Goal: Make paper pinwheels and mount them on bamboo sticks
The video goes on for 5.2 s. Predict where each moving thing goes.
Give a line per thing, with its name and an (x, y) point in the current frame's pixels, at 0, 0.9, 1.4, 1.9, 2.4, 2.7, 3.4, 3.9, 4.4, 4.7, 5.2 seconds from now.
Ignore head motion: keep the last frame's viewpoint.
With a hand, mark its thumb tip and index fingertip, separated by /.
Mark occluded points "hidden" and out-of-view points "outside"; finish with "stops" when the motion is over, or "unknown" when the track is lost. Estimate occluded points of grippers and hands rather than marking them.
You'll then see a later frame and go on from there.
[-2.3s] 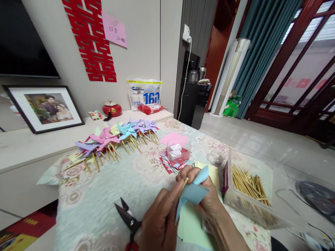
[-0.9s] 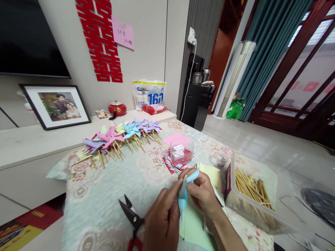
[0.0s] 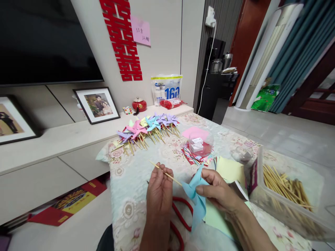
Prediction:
light blue paper pinwheel: (195, 193) (213, 176) (209, 183) (210, 183) (210, 183) (212, 184) stops
bamboo stick: (166, 174) (156, 181) (186, 180) (193, 178) (199, 178) (203, 178) stops
left hand: (166, 167)/(168, 163) (179, 176)/(184, 172) (189, 175)/(186, 166) (197, 181)/(194, 170) (200, 183)/(200, 171) (202, 186)/(205, 173) (202, 187)/(208, 175) stops
right hand: (196, 191)/(192, 186) (213, 172)/(209, 170) (209, 177)/(205, 174) (209, 178)/(209, 179) (209, 178)/(209, 179) (211, 180)/(210, 180) (214, 181)/(212, 181) (216, 181)/(211, 180) (214, 179)/(212, 179) stops

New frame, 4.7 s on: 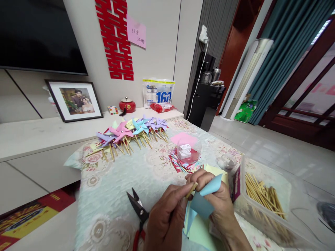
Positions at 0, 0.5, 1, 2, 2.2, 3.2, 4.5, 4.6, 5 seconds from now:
light blue paper pinwheel: (202, 198) (201, 197) (199, 196) (196, 195) (195, 194) (201, 195) (183, 193) (182, 192) (181, 189)
bamboo stick: (191, 191) (190, 190) (190, 189) (166, 214) (164, 213) (165, 219) hidden hidden hidden
left hand: (189, 200)/(196, 185) (188, 201)/(196, 185) (184, 201)/(195, 184) (183, 207)/(191, 182) (181, 208)/(190, 185) (183, 210)/(191, 189) (189, 198)/(184, 204) (190, 198)/(185, 200) (188, 194)/(184, 189)
right hand: (202, 192)/(198, 192) (201, 190)/(197, 190) (198, 188)/(197, 190) (195, 188)/(194, 187) (192, 189)/(194, 185) (196, 189)/(196, 189) (186, 194)/(184, 192) stops

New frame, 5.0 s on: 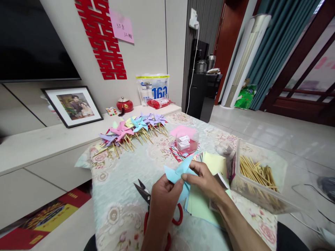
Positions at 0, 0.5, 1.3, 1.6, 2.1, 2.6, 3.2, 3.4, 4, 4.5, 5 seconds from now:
light blue paper pinwheel: (179, 174) (169, 172) (159, 169) (151, 167) (157, 159) (166, 161) (165, 169) (164, 168) (156, 158) (153, 161) (153, 159)
bamboo stick: hidden hidden (161, 199) (165, 202) (174, 181) (189, 162) (187, 167) (187, 168) (177, 172) (174, 175) hidden
left hand: (186, 178)/(183, 175) (174, 171)/(174, 171) (164, 171)/(165, 169) (157, 170)/(160, 176) (138, 169)/(145, 162) (158, 175)/(154, 165) (162, 176)/(161, 176) (161, 175)/(161, 174) (157, 172)/(152, 170) (153, 172)/(146, 169) (159, 174)/(156, 173)
right hand: (182, 177)/(182, 176) (184, 173)/(176, 163) (181, 172)/(176, 167) (164, 202)/(168, 202) (173, 185)/(178, 191) (194, 163)/(194, 168) (195, 163)/(193, 170) (193, 165)/(192, 171) (181, 172)/(181, 180) (177, 176)/(178, 184) (162, 191)/(165, 198)

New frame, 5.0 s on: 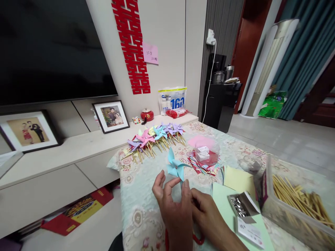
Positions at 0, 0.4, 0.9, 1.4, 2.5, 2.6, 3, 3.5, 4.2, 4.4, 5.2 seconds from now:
light blue paper pinwheel: (175, 167) (172, 171) (169, 172) (167, 173) (170, 172) (178, 166) (177, 166) (190, 173) (197, 177) stops
bamboo stick: hidden hidden hidden hidden (179, 203) (183, 197) (190, 194) hidden hidden hidden hidden
left hand: (182, 182)/(179, 181) (178, 181)/(176, 183) (175, 182)/(175, 181) (175, 179)/(174, 186) (169, 183)/(174, 181) (166, 186)/(171, 181) (190, 182)/(190, 177) (206, 189)/(204, 185) (216, 196)/(210, 203) (216, 196)/(213, 199) (216, 197)/(207, 190)
right hand: (185, 201)/(188, 209) (181, 206)/(182, 213) (180, 209)/(182, 215) (179, 210)/(183, 217) (179, 204)/(183, 214) (183, 199)/(187, 209) (192, 196)/(194, 205) (206, 182)/(202, 172) (209, 181)/(202, 174) stops

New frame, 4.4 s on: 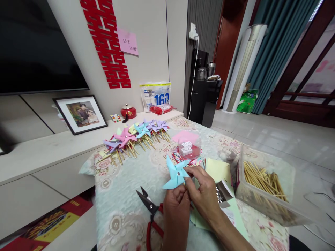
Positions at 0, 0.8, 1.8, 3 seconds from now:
light blue paper pinwheel: (177, 174) (180, 174) (180, 175) (148, 156)
left hand: (195, 189)/(192, 192) (195, 190)/(187, 184) (195, 192)/(191, 190) (149, 173)/(149, 167)
right hand: (189, 176)/(182, 170) (191, 177)/(184, 172) (188, 175)/(185, 173) (171, 193)/(172, 199)

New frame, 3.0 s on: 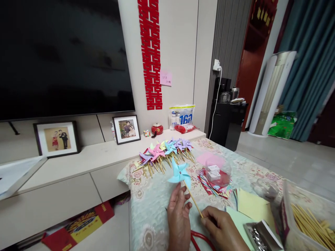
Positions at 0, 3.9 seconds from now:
light blue paper pinwheel: (180, 174) (187, 143)
bamboo stick: (194, 202) (191, 154)
left hand: (184, 191)/(182, 185) (244, 198)/(238, 189)

